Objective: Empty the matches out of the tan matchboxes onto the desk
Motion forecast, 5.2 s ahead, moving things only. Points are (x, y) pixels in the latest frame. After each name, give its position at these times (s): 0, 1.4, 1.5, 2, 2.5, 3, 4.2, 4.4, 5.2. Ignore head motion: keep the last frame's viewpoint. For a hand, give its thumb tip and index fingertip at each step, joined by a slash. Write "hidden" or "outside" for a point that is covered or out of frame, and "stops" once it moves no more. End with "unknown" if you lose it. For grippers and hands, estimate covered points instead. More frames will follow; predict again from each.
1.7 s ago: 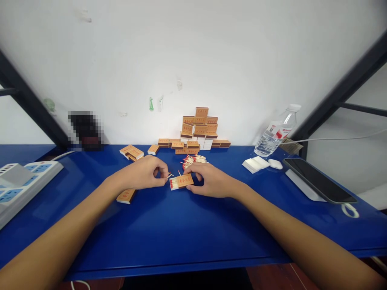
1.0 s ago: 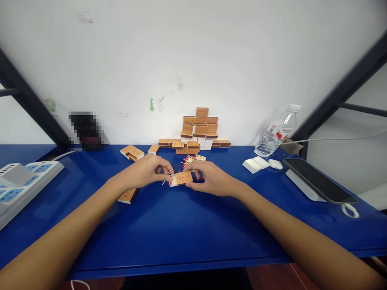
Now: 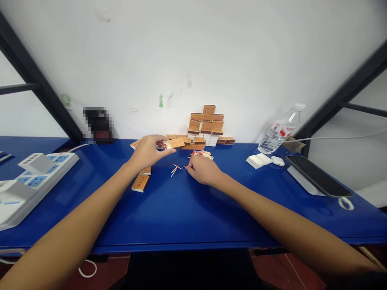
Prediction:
tan matchbox sleeve: (177, 143) (173, 141) (174, 140) (174, 141) (173, 142) (173, 142) (173, 144) (174, 144) (184, 149)
white matchbox tray: (167, 145) (164, 143) (164, 143) (165, 144) (165, 144) (165, 144) (165, 145) (165, 146) (175, 152)
red-tipped match: (174, 173) (174, 173) (174, 173) (174, 173) (174, 173) (174, 173) (177, 166) hidden hidden
left hand: (176, 150)/(170, 144) (173, 148)/(167, 140) (172, 148)/(167, 140) (172, 149)/(167, 141) (172, 149)/(167, 141) (171, 149)/(166, 142) (171, 150)/(166, 142) (171, 150)/(167, 143) (182, 156)/(179, 148)
right hand: (187, 167)/(190, 173) (180, 167)/(182, 168) (182, 166)/(184, 168) (197, 151)/(198, 154) (186, 161)/(183, 159) (176, 164)/(177, 166) (177, 165)/(176, 167) (185, 155)/(178, 154) (198, 148)/(200, 153)

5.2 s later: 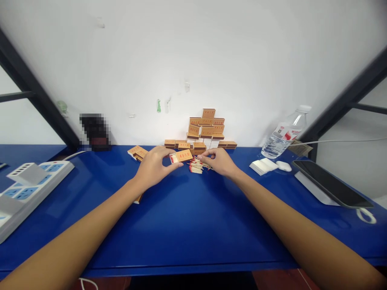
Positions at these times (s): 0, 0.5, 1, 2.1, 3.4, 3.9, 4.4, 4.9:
tan matchbox sleeve: (184, 155) (191, 163) (235, 139) (227, 140) (232, 143) stops
white matchbox tray: (174, 159) (184, 162) (183, 159) (185, 159) (205, 154) (207, 154) stops
left hand: (182, 164)/(178, 155) (188, 171)/(184, 161) (185, 167)/(181, 157) (186, 171)/(183, 160) (187, 169)/(184, 158) (183, 166)/(182, 163) stops
right hand: (198, 155)/(200, 160) (192, 158)/(193, 161) (233, 133)/(240, 135) (223, 141)/(225, 140) (205, 153)/(210, 162) (208, 153)/(210, 156) (211, 156)/(211, 157) (211, 156)/(212, 156)

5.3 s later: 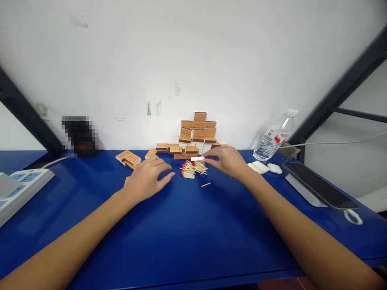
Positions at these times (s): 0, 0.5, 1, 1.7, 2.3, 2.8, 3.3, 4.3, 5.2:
white matchbox tray: (198, 159) (204, 154) (238, 174) (251, 178) stops
tan matchbox sleeve: (132, 158) (132, 158) (132, 158) (132, 158) (132, 158) (136, 159) (136, 158) (175, 164) (214, 148)
red-tipped match: (206, 184) (206, 184) (206, 184) (207, 185) (197, 184) (190, 183) (187, 183) hidden hidden
left hand: (173, 173)/(172, 171) (172, 172)/(171, 170) (172, 173)/(171, 170) (150, 167)/(145, 168) (131, 162)/(126, 165) (123, 161)/(138, 155) (131, 158)/(138, 153) (175, 173)/(176, 162) (179, 177)/(176, 169)
right hand: (204, 160)/(203, 159) (210, 154)/(210, 155) (238, 166)/(248, 169) (214, 182)/(215, 179) (201, 174)/(203, 174) (202, 177)/(205, 176) (191, 183)/(194, 184) (189, 159)/(193, 157) (217, 147)/(219, 150)

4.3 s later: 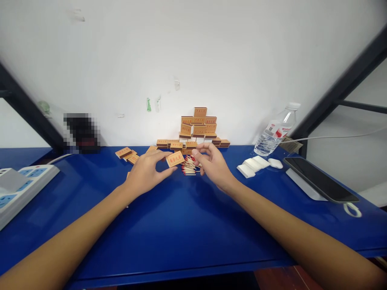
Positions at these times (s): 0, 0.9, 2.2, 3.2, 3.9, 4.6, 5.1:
tan matchbox sleeve: (175, 159) (214, 143) stops
white matchbox tray: hidden (172, 166) (181, 171) (189, 159) (187, 159) (202, 146) (244, 156)
left hand: (175, 168)/(175, 157) (179, 172)/(176, 164) (185, 181)/(183, 167) (182, 183)/(179, 174) (183, 193)/(175, 186) (187, 174)/(183, 171) (153, 165)/(142, 165)
right hand: (188, 154)/(193, 152) (217, 142)/(219, 145) (181, 163)/(185, 174) (192, 160)/(193, 162) (192, 161)/(192, 159) (204, 148)/(204, 146) (247, 155)/(255, 159)

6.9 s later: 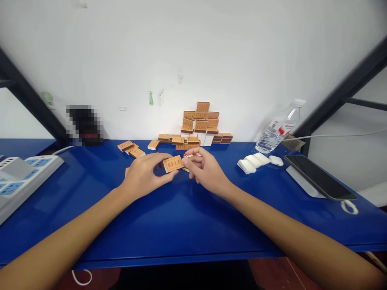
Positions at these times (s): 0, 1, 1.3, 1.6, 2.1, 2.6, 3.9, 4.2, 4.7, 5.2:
tan matchbox sleeve: (173, 164) (176, 157) (175, 158) (176, 158) (171, 162) (181, 158) (170, 164) (173, 165) (175, 158) (174, 158)
white matchbox tray: hidden hidden (165, 160) (166, 161) (162, 164) (171, 161) (158, 168) (162, 170) (164, 162) (163, 162)
right hand: (182, 158)/(186, 156) (187, 150)/(190, 154) (183, 158)/(186, 156) (188, 150)/(191, 152) (176, 164)/(177, 165) (183, 158)/(186, 161) (173, 172)/(175, 165) (178, 163)/(181, 169) (181, 158)/(182, 158) (180, 158)/(180, 160)

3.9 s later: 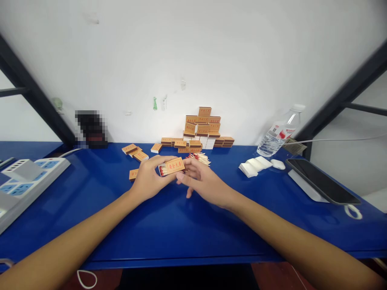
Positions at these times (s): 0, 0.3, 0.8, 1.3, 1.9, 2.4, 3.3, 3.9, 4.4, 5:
tan matchbox sleeve: (174, 166) (177, 168) (179, 161) (178, 161) (179, 162) (184, 161) (214, 143) (225, 137) (228, 139) (228, 139)
white matchbox tray: (163, 170) (166, 172) (168, 164) (166, 165) (165, 166) (171, 165) (171, 162) (173, 163) (178, 169) (193, 151)
left hand: (180, 170)/(179, 159) (182, 174)/(181, 161) (179, 168)/(177, 156) (180, 169)/(178, 157) (181, 170)/(177, 157) (182, 173)/(179, 158) (176, 169)/(167, 161) (176, 169)/(171, 161) (180, 176)/(178, 164) (167, 170)/(163, 158)
right hand: (178, 174)/(179, 168) (181, 166)/(185, 172) (185, 160)/(185, 161) (184, 160)/(184, 163) (193, 154)/(196, 154) (188, 158)/(190, 166) unknown

